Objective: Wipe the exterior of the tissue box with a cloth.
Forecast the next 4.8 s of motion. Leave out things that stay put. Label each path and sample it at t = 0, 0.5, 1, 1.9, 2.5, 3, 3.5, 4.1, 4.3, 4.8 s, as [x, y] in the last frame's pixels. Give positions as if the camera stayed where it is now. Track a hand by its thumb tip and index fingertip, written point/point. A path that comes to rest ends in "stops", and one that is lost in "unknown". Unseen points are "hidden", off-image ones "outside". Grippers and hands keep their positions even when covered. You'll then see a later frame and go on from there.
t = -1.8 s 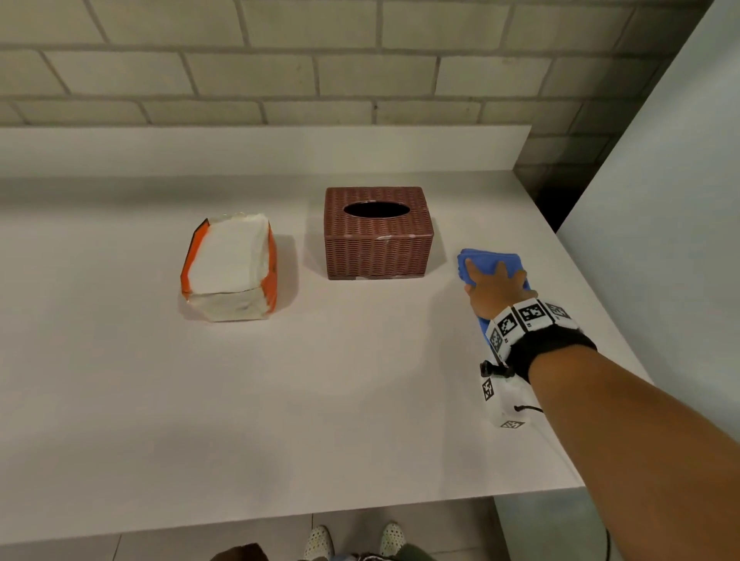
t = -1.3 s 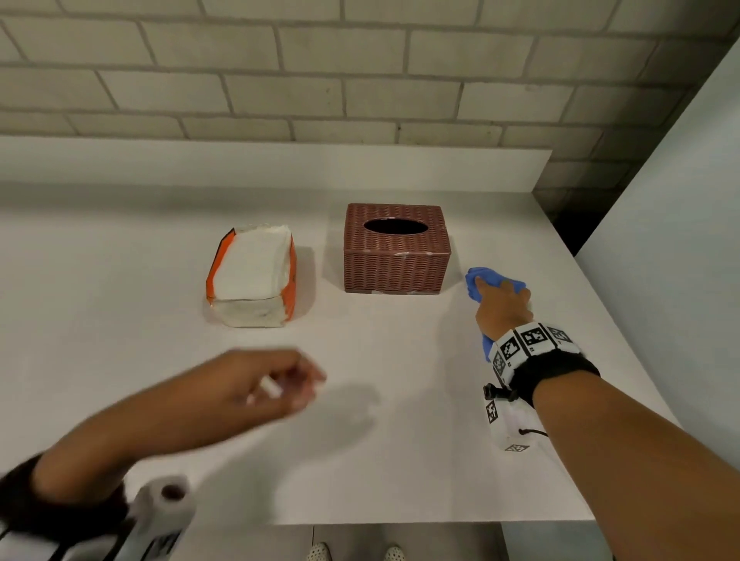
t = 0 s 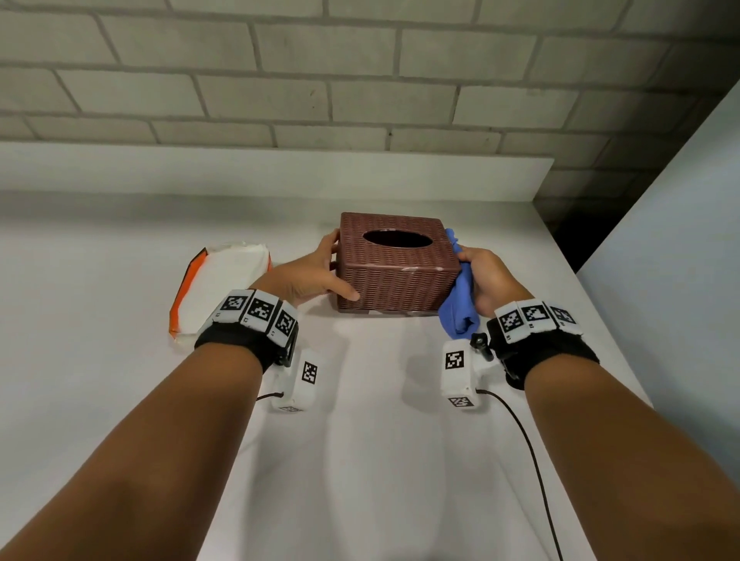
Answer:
blue cloth: [460, 295] [486, 281] [442, 240] [461, 254] [445, 259] [464, 253] [449, 249] [426, 251] stops
brown woven tissue box: [395, 264] [408, 260] [395, 265] [386, 257] [405, 261] [392, 258] [370, 241] [353, 237] [356, 227] [385, 237]
flat dark brown lid: hidden hidden hidden hidden hidden hidden [371, 295] [340, 297] [346, 289] [377, 295]
left hand: [355, 301]/[352, 232] [381, 269]/[375, 233] [369, 253]/[377, 250] [364, 239]/[376, 244] [370, 243]/[386, 250] [356, 241]/[377, 242] [312, 234]/[347, 232] [294, 233]/[347, 236] [296, 233]/[357, 240] [355, 204]/[339, 188]
right hand: [453, 248]/[434, 252] [472, 237]/[455, 235] [446, 202]/[457, 161] [399, 240]/[410, 198] [381, 238]/[391, 191] [416, 223]/[422, 180] [453, 188]/[430, 177] [386, 320]/[430, 144] [394, 311]/[434, 142] [406, 299]/[427, 159]

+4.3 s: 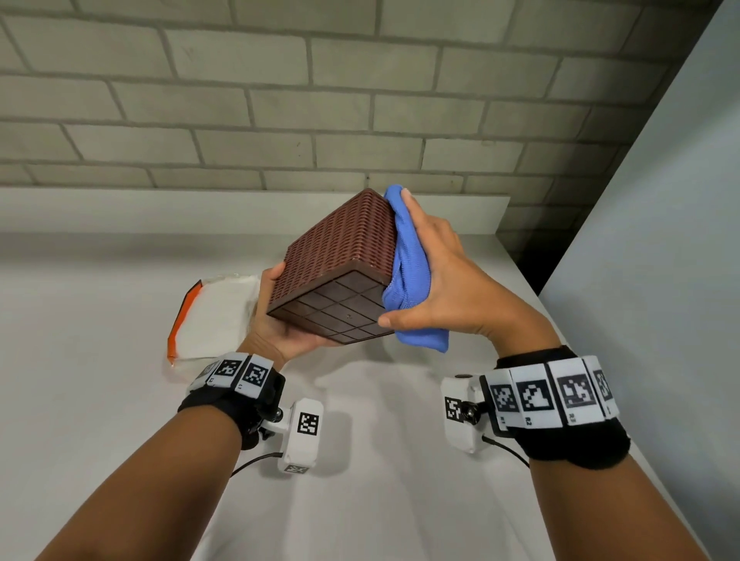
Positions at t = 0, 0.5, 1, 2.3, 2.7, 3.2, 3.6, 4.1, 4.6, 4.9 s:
blue cloth: [409, 271] [406, 273] [397, 284] [390, 279] [429, 283] [426, 285] [407, 279] [404, 283] [394, 274] [388, 279]
brown woven tissue box: [341, 257] [367, 266] [364, 282] [364, 293] [363, 264] [356, 267] [356, 272] [360, 284] [356, 286] [336, 302]
flat dark brown lid: [335, 308] [362, 312] [366, 332] [374, 333] [374, 310] [357, 301] [352, 315] [357, 325] [356, 323] [334, 331]
left hand: [290, 261]/[343, 267] [344, 233]/[326, 223] [371, 335]/[365, 222] [369, 311]/[357, 236] [337, 295]/[330, 234] [319, 284]/[336, 252] [346, 232]/[327, 246] [352, 258]/[352, 266] [338, 261]/[351, 263] [337, 265]/[355, 277]
right hand: [378, 323]/[405, 185] [388, 314]/[400, 198] [385, 326]/[383, 208] [371, 261]/[366, 221] [412, 253]/[398, 265] [394, 314]/[399, 230] [392, 323]/[405, 219] [386, 309]/[402, 231] [400, 252]/[402, 217] [346, 268]/[354, 224]

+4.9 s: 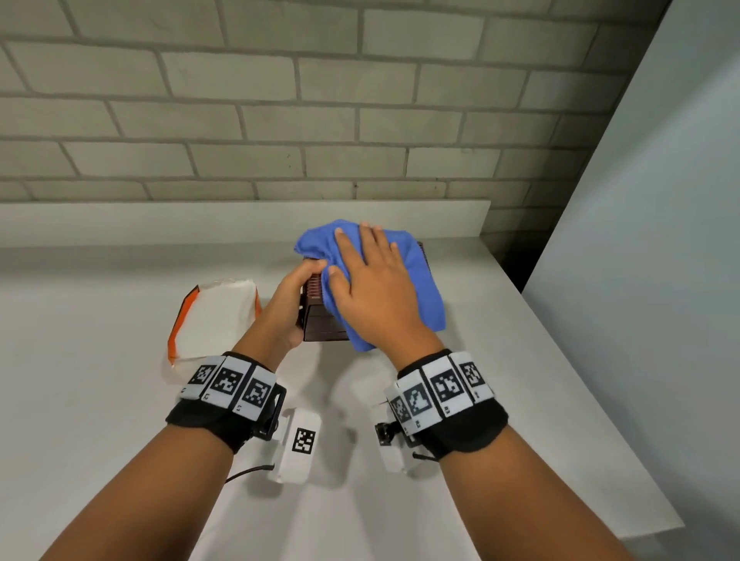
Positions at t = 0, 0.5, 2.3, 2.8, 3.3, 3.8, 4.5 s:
blue cloth: [376, 275] [382, 272] [438, 297] [414, 260] [390, 262] [392, 251] [374, 271]
brown woven tissue box: [328, 298] [338, 289] [363, 279] [356, 290] [350, 298] [348, 297] [367, 293]
left hand: [327, 264]/[345, 274] [320, 262]/[337, 263] [306, 243]/[337, 252] [304, 264]/[329, 264] [324, 262]/[348, 265] [320, 266]/[342, 270] [290, 249]/[328, 249]
right hand: [336, 266]/[343, 225] [354, 262]/[369, 225] [422, 248]/[415, 262] [409, 242]/[411, 235] [337, 268]/[332, 227] [357, 263]/[360, 239] [301, 280]/[303, 250]

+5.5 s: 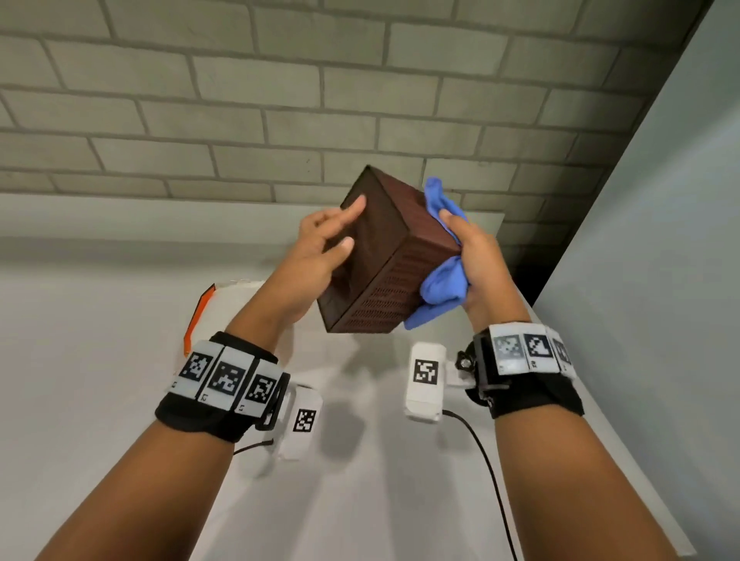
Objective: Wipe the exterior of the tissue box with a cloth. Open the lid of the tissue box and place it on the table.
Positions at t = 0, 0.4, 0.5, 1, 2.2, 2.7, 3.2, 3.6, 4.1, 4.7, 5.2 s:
blue cloth: [444, 275] [438, 306] [437, 311] [433, 330] [382, 270] [403, 281] [400, 277] [410, 305] [432, 316] [474, 344] [470, 358]
brown woven tissue box: [393, 260] [419, 284] [424, 288] [395, 277] [363, 306] [369, 315] [367, 319] [391, 304] [373, 321] [383, 328] [379, 327]
flat dark brown lid: [361, 249] [411, 244] [414, 248] [386, 239] [355, 274] [357, 286] [356, 279] [407, 267] [374, 284] [376, 298] [372, 295]
left hand: [349, 237]/[356, 193] [431, 250]/[361, 192] [431, 239]/[353, 205] [330, 230]/[362, 250] [333, 266]/[354, 274] [335, 269]/[362, 276] [328, 268]/[352, 280] [330, 267]/[359, 270] [338, 276]/[361, 289] [346, 299]/[349, 305] [340, 293]/[349, 297]

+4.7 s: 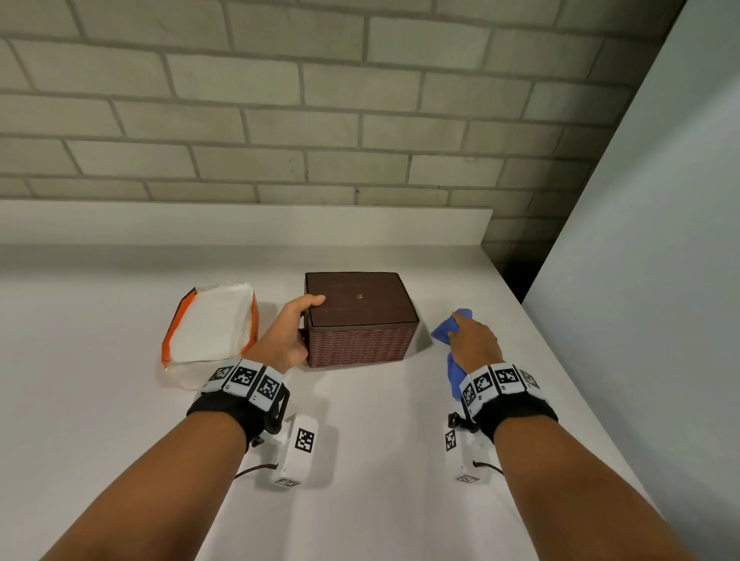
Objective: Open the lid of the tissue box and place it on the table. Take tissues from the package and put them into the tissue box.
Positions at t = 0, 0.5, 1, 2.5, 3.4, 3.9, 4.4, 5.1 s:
blue cloth: [454, 345] [448, 370] stops
brown woven tissue box: [360, 331] [356, 329] [345, 335] [344, 336] [348, 318] stops
flat dark brown lid: [360, 298] [356, 296] [338, 296] [327, 295] [340, 245] [364, 279] [343, 379] [345, 413]
left hand: [328, 301]/[332, 306] [323, 294]/[332, 298] [318, 295]/[332, 298] [322, 353]/[304, 279] [314, 349]/[289, 276] [294, 289]/[314, 299] [283, 363]/[294, 353] [291, 380]/[294, 373]
right hand: [452, 335]/[456, 322] [410, 300]/[403, 257] [329, 343]/[322, 267] [335, 340]/[313, 271] [323, 266]/[350, 182] [373, 262]/[376, 233] [387, 358]/[376, 351] [375, 389]/[388, 402]

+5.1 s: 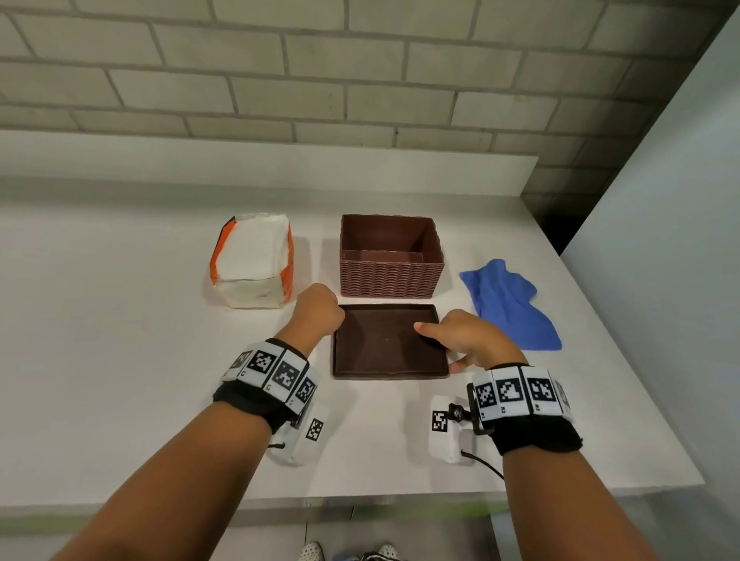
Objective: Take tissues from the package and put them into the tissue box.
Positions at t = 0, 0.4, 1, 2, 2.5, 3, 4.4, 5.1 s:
flat dark brown lid: [388, 341] [341, 370] stops
stack of white tissues: [253, 252] [253, 252] [253, 252] [256, 236] [255, 236] [243, 246] [365, 214] [388, 215]
orange and clear plastic tissue package: [253, 266] [253, 266] [255, 277] [250, 267] [250, 269] [254, 287] [242, 245] [242, 245]
left hand: [333, 312]/[335, 308] [303, 285]/[309, 278] [222, 269]/[201, 245] [226, 283]/[222, 283] [217, 269]/[222, 282] [212, 272]/[219, 288] [359, 206]/[360, 208] [367, 203]/[358, 207]
right hand: [414, 324]/[426, 337] [381, 280]/[397, 284] [231, 273]/[252, 257] [242, 270]/[243, 251] [237, 271]/[239, 251] [235, 269]/[236, 222] [398, 173]/[379, 200] [423, 187]/[418, 195]

